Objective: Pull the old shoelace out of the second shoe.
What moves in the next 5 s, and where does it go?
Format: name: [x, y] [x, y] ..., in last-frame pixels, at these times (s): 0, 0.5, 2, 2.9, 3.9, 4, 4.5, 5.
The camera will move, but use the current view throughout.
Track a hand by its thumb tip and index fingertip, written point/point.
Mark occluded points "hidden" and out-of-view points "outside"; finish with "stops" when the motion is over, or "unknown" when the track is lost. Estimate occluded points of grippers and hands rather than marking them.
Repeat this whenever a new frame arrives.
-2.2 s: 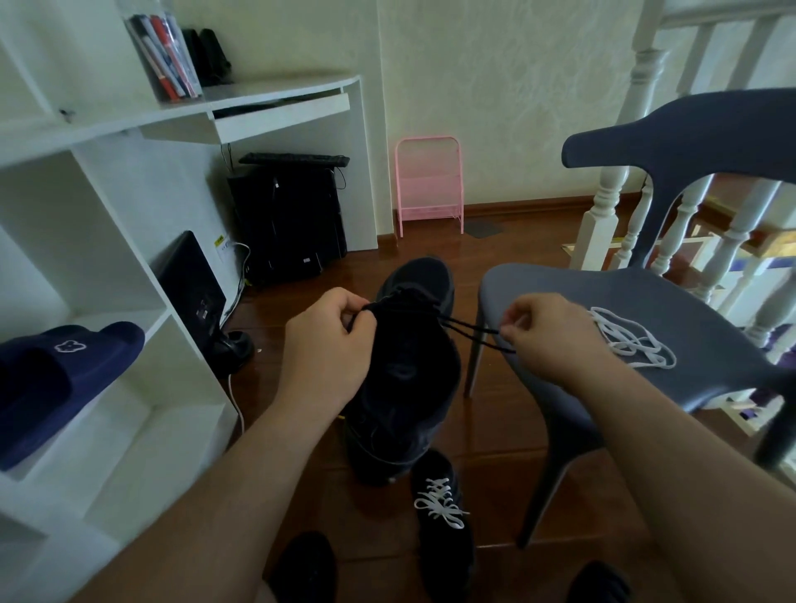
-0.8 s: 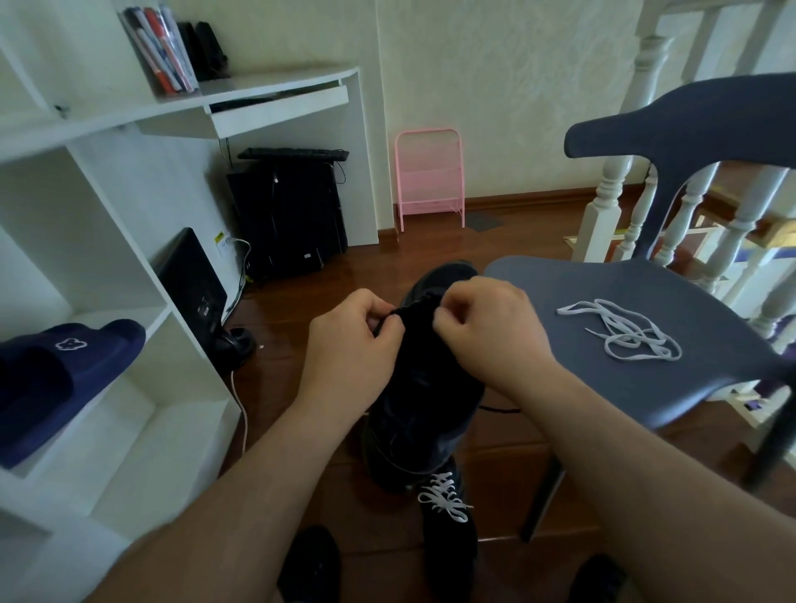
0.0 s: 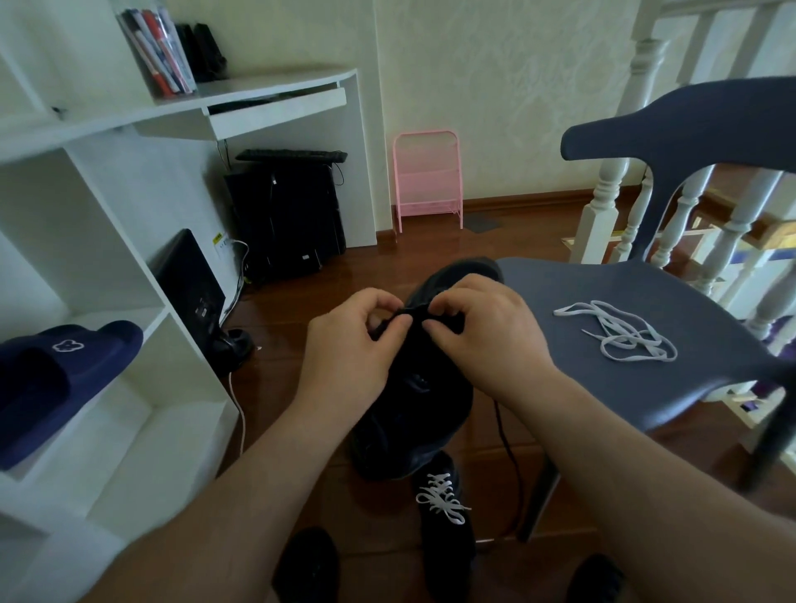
black shoe: [417, 377] [395, 350] [417, 386] [415, 378] [424, 347] [426, 356] [420, 377] [425, 367]
black shoelace: [504, 435] [456, 315] [480, 425] [484, 418] [421, 288] [416, 294] [420, 318] [425, 310]
left hand: [404, 314]/[402, 308] [355, 292]/[360, 293] [401, 317]/[404, 318] [392, 310]/[396, 310] [383, 309]/[384, 310] [382, 328]/[385, 316] [418, 323]/[419, 313] [419, 315]/[426, 324]
right hand: [425, 321]/[427, 312] [487, 298]/[497, 314] [426, 325]/[431, 333] [441, 320]/[455, 331] [471, 305]/[468, 323] [460, 307]/[460, 325] [430, 321]/[432, 335] [441, 312]/[445, 325]

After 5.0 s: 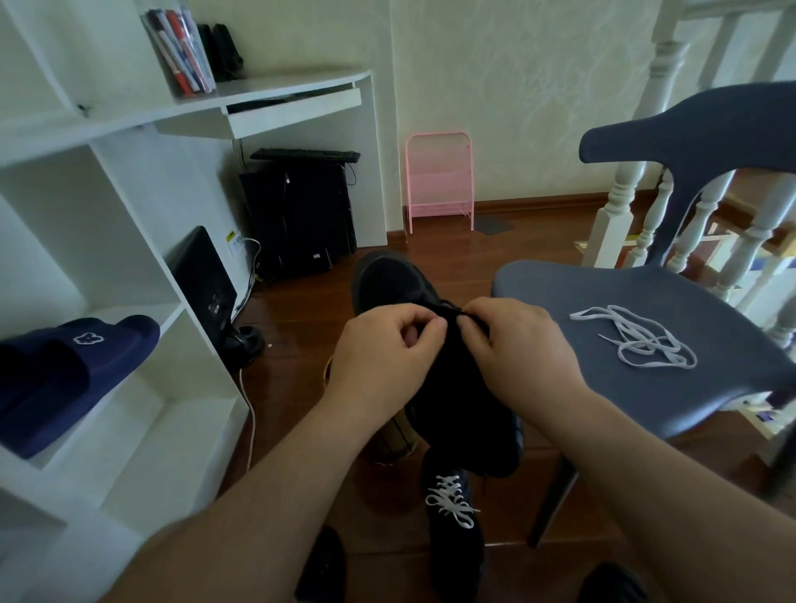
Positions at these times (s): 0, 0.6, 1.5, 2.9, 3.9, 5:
black shoe: [443, 368] [450, 361] [440, 364] [446, 372] [457, 376] [449, 377]
black shoelace: [445, 311] [438, 316] [442, 304] [435, 319] [410, 414] [400, 428]
left hand: [439, 316]/[446, 326] [433, 327]/[436, 352] [445, 307]/[444, 318] [427, 317]/[421, 327] [441, 324]/[456, 331] [440, 314]/[445, 341]
right hand: [461, 314]/[464, 326] [473, 310]/[477, 326] [458, 312]/[460, 328] [447, 324]/[450, 324] [467, 314]/[470, 325] [456, 322]/[463, 333]

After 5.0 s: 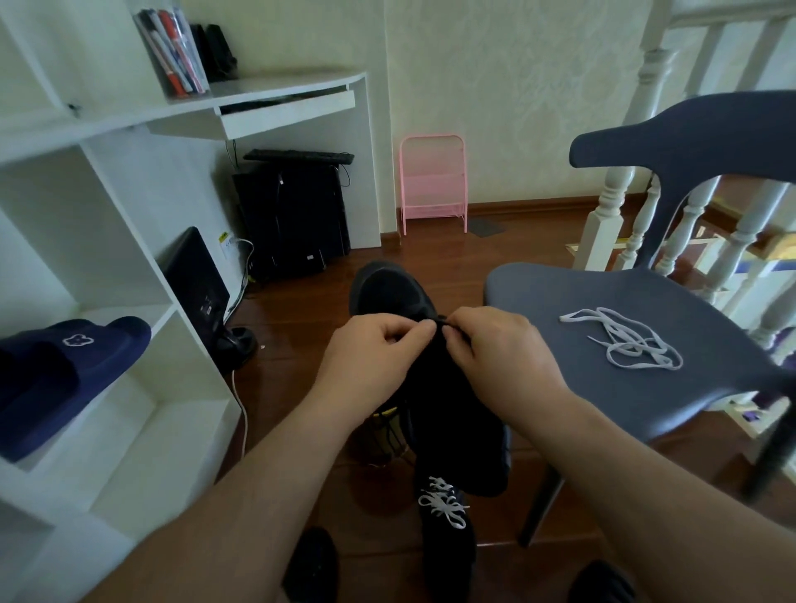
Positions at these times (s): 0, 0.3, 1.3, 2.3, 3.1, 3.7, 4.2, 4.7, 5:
black shoe: [440, 378] [447, 362] [440, 374] [453, 377] [454, 371] [414, 368] [424, 400] [417, 402] [424, 412]
black shoelace: [392, 429] [405, 408] [443, 317] [400, 435] [401, 355] [401, 306] [426, 330] [428, 323] [429, 331]
left hand: [431, 317]/[436, 343] [418, 360]/[403, 373] [434, 323]/[443, 333] [450, 360]/[441, 369] [438, 331]/[419, 341] [382, 315]/[388, 318] [410, 329]/[412, 337] [405, 328]/[404, 336] [416, 332]/[418, 338]
right hand: [447, 324]/[454, 335] [471, 309]/[474, 325] [453, 319]/[453, 332] [482, 317]/[482, 340] [490, 319]/[493, 342] [466, 336]/[474, 344] [434, 325]/[441, 328] [452, 332]/[445, 302] [425, 359]/[430, 322]

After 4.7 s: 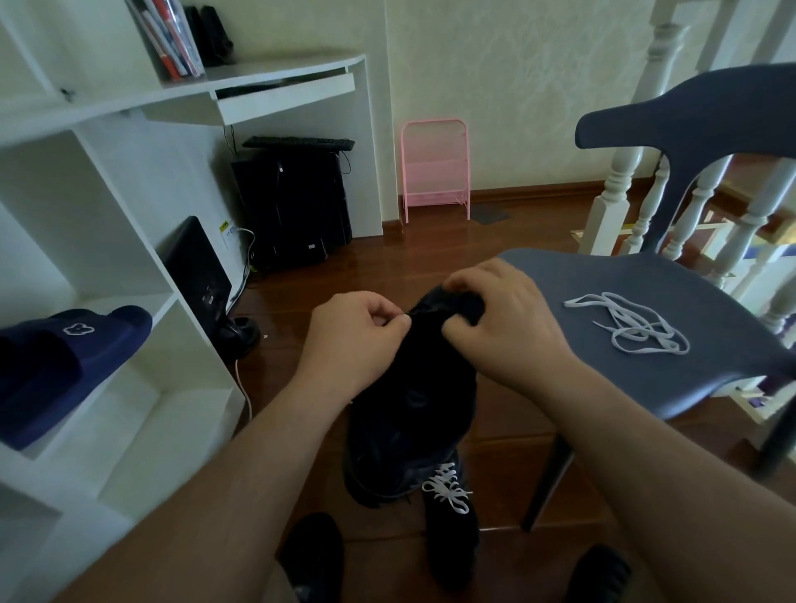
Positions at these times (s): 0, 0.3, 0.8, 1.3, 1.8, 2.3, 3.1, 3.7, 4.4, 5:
black shoe: [418, 388] [426, 397] [433, 396] [421, 387] [417, 373] [436, 393] [405, 385] [406, 383] [427, 401] [421, 387]
black shoelace: [429, 307] [430, 316] [435, 318] [446, 311] [485, 361] [433, 322] [492, 377] [496, 404] [434, 324] [473, 340]
left hand: [406, 313]/[404, 321] [417, 317]/[419, 323] [420, 318]/[423, 327] [408, 315]/[408, 324] [391, 306]/[393, 313] [423, 321]/[422, 329] [392, 313]/[388, 316] [390, 304]/[386, 313] [427, 320]/[417, 338] [402, 307]/[397, 328]
right hand: [453, 316]/[446, 285] [426, 344]/[431, 307] [455, 309]/[445, 310] [464, 321]/[450, 308] [511, 315]/[530, 327] [439, 322]/[443, 329] [486, 322]/[488, 317] [477, 317]/[497, 330] [433, 323]/[444, 315] [489, 307]/[496, 324]

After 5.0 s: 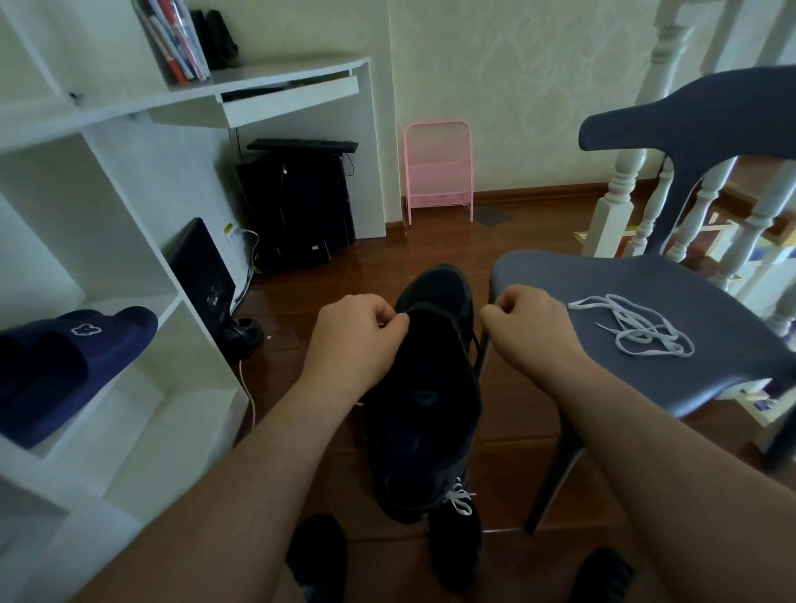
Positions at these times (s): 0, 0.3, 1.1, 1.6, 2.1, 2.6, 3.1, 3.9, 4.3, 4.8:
black shoe: [425, 388] [424, 402] [433, 405] [435, 416] [431, 400] [437, 408] [441, 414] [438, 420] [410, 396] [436, 418]
black shoelace: [476, 342] [428, 325] [487, 381] [431, 339] [479, 349] [433, 329] [437, 334] [505, 419] [473, 382] [496, 413]
left hand: [407, 308]/[401, 329] [418, 322]/[410, 341] [417, 323]/[411, 340] [416, 333]/[409, 350] [413, 319]/[405, 337] [421, 325]/[416, 343] [425, 331]/[418, 348] [426, 338]/[420, 355] [389, 319]/[385, 339] [422, 337]/[416, 355]
right hand: [493, 309]/[500, 325] [426, 338]/[430, 312] [468, 305]/[463, 321] [430, 347]/[422, 330] [510, 306]/[501, 313] [445, 322]/[443, 327] [443, 325]/[443, 325] [437, 343]/[447, 337] [521, 335]/[526, 336] [437, 338]/[446, 340]

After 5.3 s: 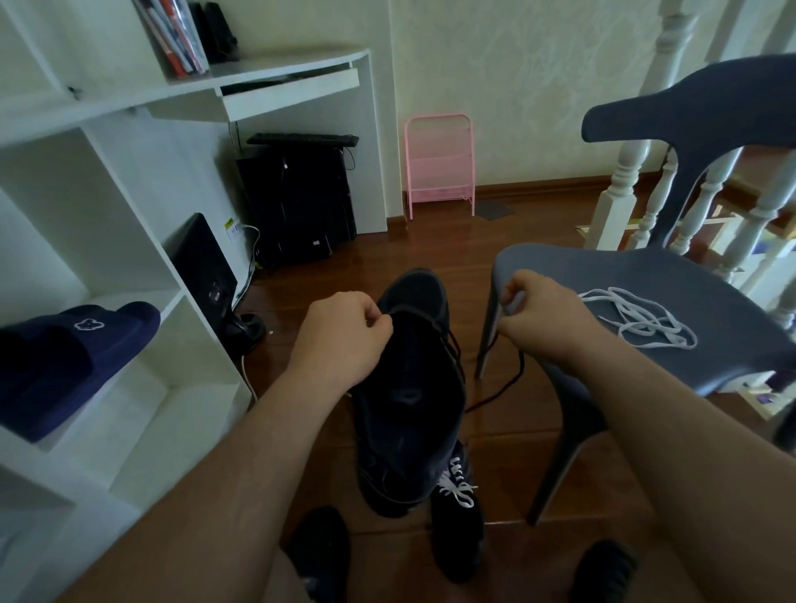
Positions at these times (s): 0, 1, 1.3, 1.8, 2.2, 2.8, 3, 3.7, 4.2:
black shoe: [409, 388] [405, 369] [387, 379] [406, 381] [371, 378] [400, 388] [400, 385] [410, 399] [402, 395]
black shoelace: [504, 385] [496, 360] [546, 315] [536, 406] [479, 391] [520, 409] [472, 377] [500, 377] [514, 411]
left hand: [387, 311]/[383, 328] [384, 302]/[381, 309] [375, 312]/[371, 320] [399, 312]/[392, 318] [366, 312]/[359, 318] [394, 318]/[386, 325] [385, 314]/[380, 323] [407, 326]/[400, 333] [399, 322]/[391, 329]
right hand: [509, 317]/[504, 308] [504, 285]/[505, 296] [570, 259]/[554, 247] [455, 323]/[454, 319] [510, 316]/[518, 333] [446, 331]/[448, 337] [480, 326]/[492, 343] [488, 317]/[489, 305] [466, 331]/[452, 326]

